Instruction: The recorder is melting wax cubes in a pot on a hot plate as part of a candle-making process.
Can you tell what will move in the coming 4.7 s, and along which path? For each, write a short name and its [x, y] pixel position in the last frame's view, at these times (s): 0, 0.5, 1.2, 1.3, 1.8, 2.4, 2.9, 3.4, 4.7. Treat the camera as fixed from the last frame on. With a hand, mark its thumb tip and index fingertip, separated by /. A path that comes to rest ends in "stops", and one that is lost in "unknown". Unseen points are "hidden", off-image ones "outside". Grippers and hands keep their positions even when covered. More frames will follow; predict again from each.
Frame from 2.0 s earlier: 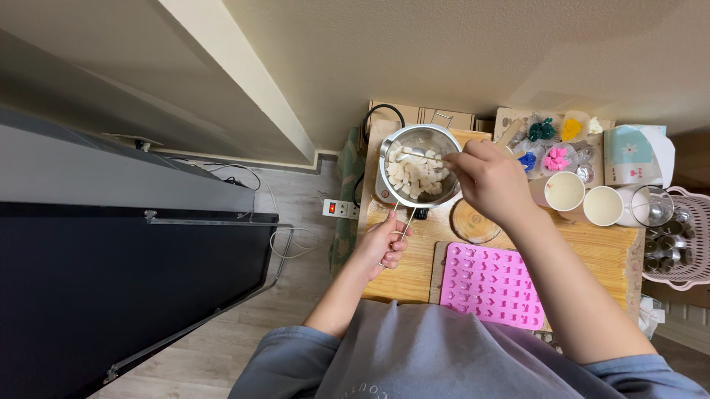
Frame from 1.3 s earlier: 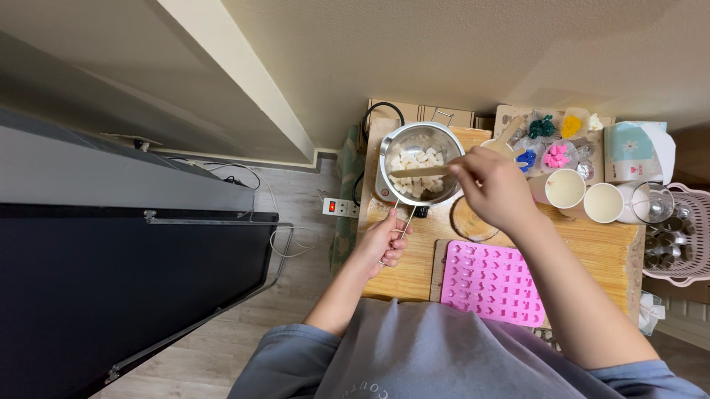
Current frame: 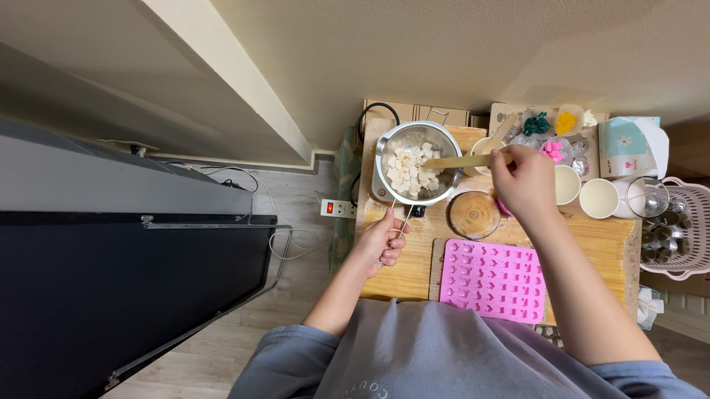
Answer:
flat wooden stirring stick: [459, 162] [451, 159] [451, 178] [444, 179] [439, 175] [419, 187] [417, 179] [454, 168] [444, 173]
right hand: [495, 151]/[499, 159] [483, 163]/[484, 166] [463, 187]/[463, 179] [454, 188]/[453, 179] [452, 179]/[452, 172] [437, 189]/[435, 183] [434, 183]/[432, 178] [463, 162]/[457, 154] [453, 177]/[450, 173]

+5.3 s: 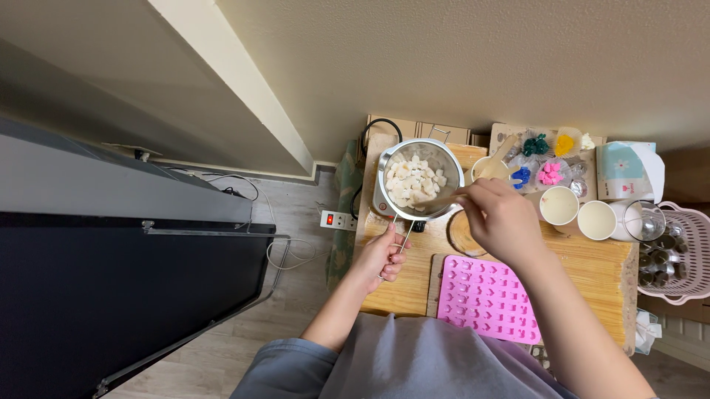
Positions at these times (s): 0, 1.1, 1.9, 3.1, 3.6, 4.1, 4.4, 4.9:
flat wooden stirring stick: [440, 202] [436, 195] [421, 198] [462, 178] [456, 186] [441, 204] [449, 171] [444, 175]
left hand: [392, 224]/[407, 247] [393, 223]/[408, 247] [392, 223]/[407, 246] [372, 214]/[378, 238] stops
right hand: [460, 201]/[460, 197] [454, 197]/[455, 196] [439, 198]/[442, 199] [486, 180]/[487, 180] [470, 188]/[480, 197] [456, 197]/[466, 202] [471, 181]/[474, 175] [459, 181]/[463, 173]

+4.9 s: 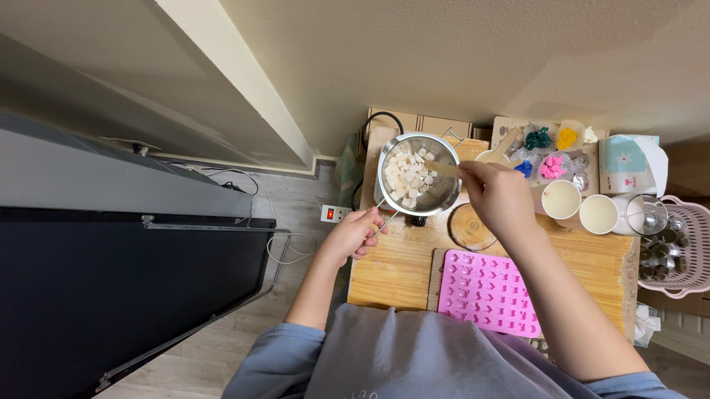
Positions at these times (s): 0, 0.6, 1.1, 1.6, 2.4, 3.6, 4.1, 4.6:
flat wooden stirring stick: [446, 168] [452, 170] [445, 176] [427, 173] [431, 187] [420, 182] [416, 171] [422, 170]
right hand: [461, 174]/[465, 167] [463, 176]/[468, 174] [452, 184]/[454, 183] [452, 185]/[454, 182] [453, 192]/[455, 193] [438, 180]/[443, 184] [434, 171]/[438, 174] [441, 168]/[444, 172]

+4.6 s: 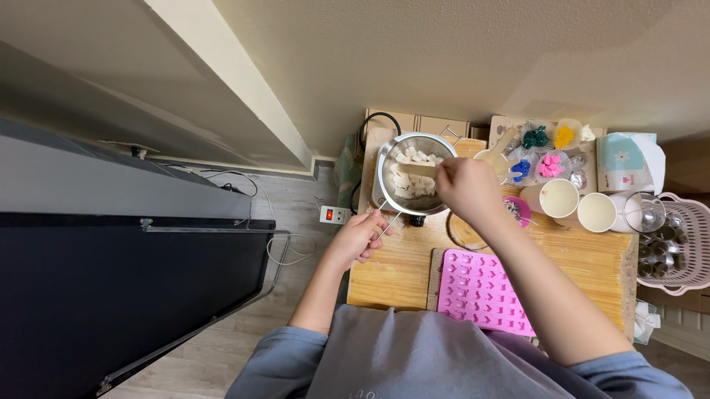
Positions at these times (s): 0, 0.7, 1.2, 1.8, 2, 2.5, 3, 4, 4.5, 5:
flat wooden stirring stick: [420, 170] [423, 169] [444, 196] [452, 200] [451, 173] [449, 191] [433, 188] [421, 187] [441, 200] [429, 189]
left hand: [378, 211]/[387, 233] [378, 210]/[387, 234] [383, 214]/[393, 236] [385, 214]/[397, 237] [387, 219]/[401, 239] [392, 221]/[407, 240] [386, 217]/[398, 237] [376, 207]/[383, 229] stops
right hand: [440, 167]/[442, 171] [440, 187]/[439, 185] [455, 191]/[456, 190] [458, 193]/[467, 200] [467, 189]/[474, 197] [462, 196]/[468, 204] [451, 197]/[456, 194] [441, 191]/[444, 190] [450, 200]/[455, 201] [444, 194]/[446, 194]

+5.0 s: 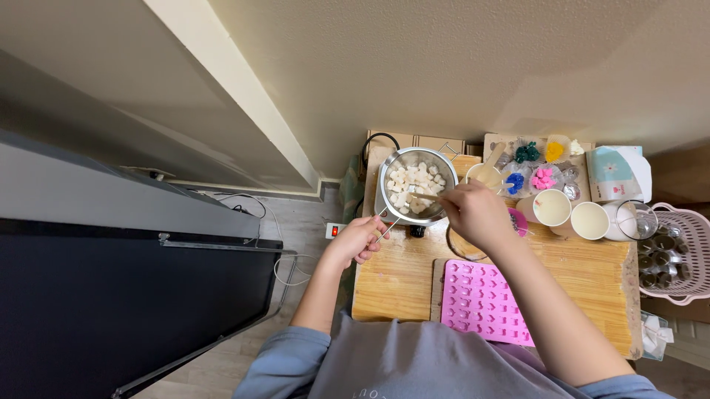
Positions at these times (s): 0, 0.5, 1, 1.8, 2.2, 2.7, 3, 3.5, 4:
flat wooden stirring stick: [427, 197] [443, 194] [428, 195] [440, 189] [424, 193] [443, 178] [429, 187] [431, 192] [419, 202]
right hand: [441, 202]/[444, 202] [450, 196]/[453, 198] [443, 202]/[446, 202] [449, 195]/[450, 197] [440, 200]/[443, 200] [452, 185]/[455, 186] [444, 195]/[446, 195] [446, 198]/[448, 199] [433, 206]/[435, 204]

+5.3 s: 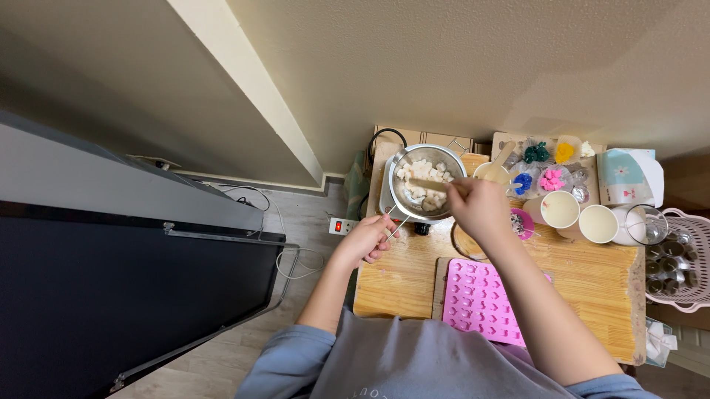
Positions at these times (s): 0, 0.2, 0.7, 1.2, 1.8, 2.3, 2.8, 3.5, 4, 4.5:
flat wooden stirring stick: [432, 185] [431, 177] [433, 185] [436, 191] [455, 204] [466, 194] [439, 210] [441, 197] [441, 179] [433, 204]
right hand: [448, 187]/[451, 186] [447, 181]/[450, 180] [447, 196]/[449, 194] [452, 199]/[454, 199] [467, 207]/[467, 203] [468, 188]/[470, 187] [456, 212]/[459, 209] [454, 202]/[459, 199] [456, 189]/[461, 188] [450, 205]/[454, 204]

